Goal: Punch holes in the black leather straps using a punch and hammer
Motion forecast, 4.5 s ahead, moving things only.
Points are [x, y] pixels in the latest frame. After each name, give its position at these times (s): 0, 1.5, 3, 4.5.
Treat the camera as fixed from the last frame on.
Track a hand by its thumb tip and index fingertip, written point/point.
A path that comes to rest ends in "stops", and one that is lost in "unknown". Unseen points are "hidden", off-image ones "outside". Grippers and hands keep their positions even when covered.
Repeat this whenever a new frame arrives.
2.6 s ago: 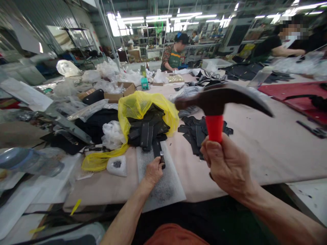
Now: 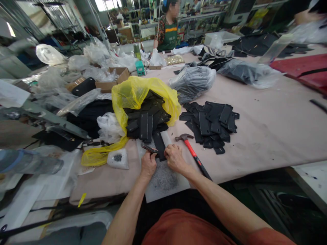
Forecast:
claw hammer with red and black handle: [194, 155] [194, 155] [189, 150] [197, 158]
steel hole punch: [149, 149] [159, 153] [165, 153] [145, 151]
left hand: [154, 153]/[156, 151] [163, 154]/[165, 152] [163, 156]/[165, 154] [151, 153]/[151, 152]
right hand: [169, 155]/[166, 156] [171, 157]/[169, 151] [191, 156]/[194, 161] [159, 148]/[163, 143]

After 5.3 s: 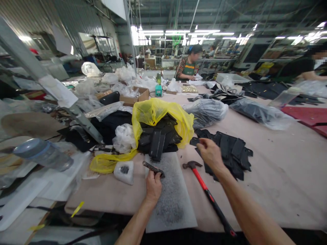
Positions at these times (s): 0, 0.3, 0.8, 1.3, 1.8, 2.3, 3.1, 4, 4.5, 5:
steel hole punch: [153, 169] [153, 169] [153, 167] [151, 168] [155, 160] [160, 162] [162, 163] [164, 163] [166, 161] [165, 160]
black leather strap: [156, 144] [155, 146] [158, 147] [174, 181] [173, 186] [171, 180] [174, 185] stops
left hand: [158, 173]/[159, 170] [158, 173]/[159, 170] [158, 171]/[159, 170] [158, 171]/[157, 170] [161, 165]/[161, 164] [164, 165]/[167, 165] [166, 166]/[168, 165] stops
right hand: [199, 145]/[199, 141] [158, 150]/[151, 147] [158, 146]/[156, 145] [174, 171]/[175, 162] [172, 179]/[176, 167] [172, 183]/[175, 172] [167, 185]/[174, 172] [167, 186]/[174, 172] [201, 183]/[203, 176] [203, 184]/[205, 183]

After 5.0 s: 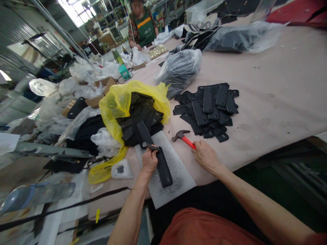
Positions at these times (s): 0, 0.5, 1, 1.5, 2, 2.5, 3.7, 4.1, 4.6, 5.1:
right hand: [194, 149]/[195, 147] [194, 149]/[196, 148] [194, 149]/[196, 148] [194, 149]/[196, 148] [194, 149]/[195, 148] [194, 149]/[196, 148] [167, 153]/[159, 152] [169, 155]/[160, 152] [172, 156]/[161, 151] [152, 154]/[152, 151]

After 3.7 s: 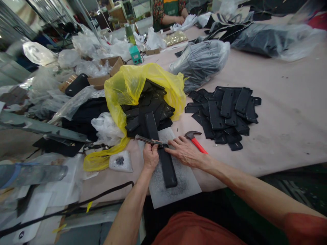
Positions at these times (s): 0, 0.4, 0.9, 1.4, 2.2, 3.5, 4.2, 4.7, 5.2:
steel hole punch: [150, 141] [153, 142] [154, 146] [162, 147] [144, 166] [107, 160] [125, 160] [139, 162] [150, 161]
left hand: [156, 143]/[158, 142] [158, 144]/[161, 143] [160, 147]/[162, 145] [163, 151]/[165, 147] [136, 183]/[139, 176] [122, 172]/[104, 172] [124, 171]/[104, 171] [123, 174]/[123, 167] [152, 167]/[155, 161]
right hand: [175, 153]/[165, 149] [177, 155]/[167, 150] [179, 156]/[168, 149] [160, 152]/[160, 148] [151, 155]/[153, 157] [105, 166]/[111, 166] [119, 158]/[126, 156] [133, 158]/[139, 159] [146, 166]/[146, 162]

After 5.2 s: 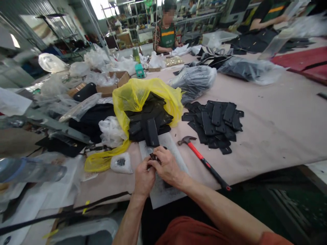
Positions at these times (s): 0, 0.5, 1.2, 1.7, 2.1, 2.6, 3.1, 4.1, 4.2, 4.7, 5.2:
claw hammer with red and black handle: [202, 160] [202, 160] [202, 160] [202, 160] [202, 160] [203, 162] [201, 164] [193, 149] [193, 148] [198, 146] [206, 153]
steel hole punch: [153, 158] [154, 153] [155, 147] [159, 147] [160, 147] [163, 146] [164, 146] [165, 146] [164, 146] [163, 146] [161, 146]
right hand: [150, 161]/[150, 157] [168, 178]/[164, 162] [169, 177]/[165, 160] [169, 176]/[165, 160] [184, 161]/[181, 152] [203, 163]/[204, 164] [200, 163]/[200, 169] [201, 149]/[209, 153] [199, 152]/[208, 157] [202, 154]/[207, 159] [177, 169]/[175, 155]

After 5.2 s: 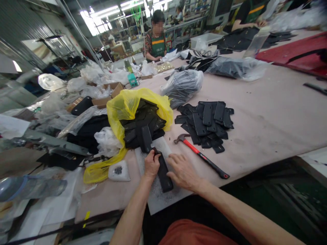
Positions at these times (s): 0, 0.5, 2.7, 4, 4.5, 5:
steel hole punch: [155, 151] [144, 152] [146, 153] [149, 157] [150, 160] [152, 161]
black leather strap: [163, 173] [162, 172] [163, 171] [160, 155] stops
left hand: [158, 154]/[159, 153] [151, 155]/[152, 153] [152, 157]/[153, 154] [156, 161]/[158, 158] [159, 162]/[159, 159] [160, 162]/[160, 159]
right hand: [171, 172]/[168, 159] [165, 181]/[161, 166] [245, 209]/[244, 207] [163, 170]/[162, 153] [165, 167]/[163, 152] [165, 167]/[163, 152]

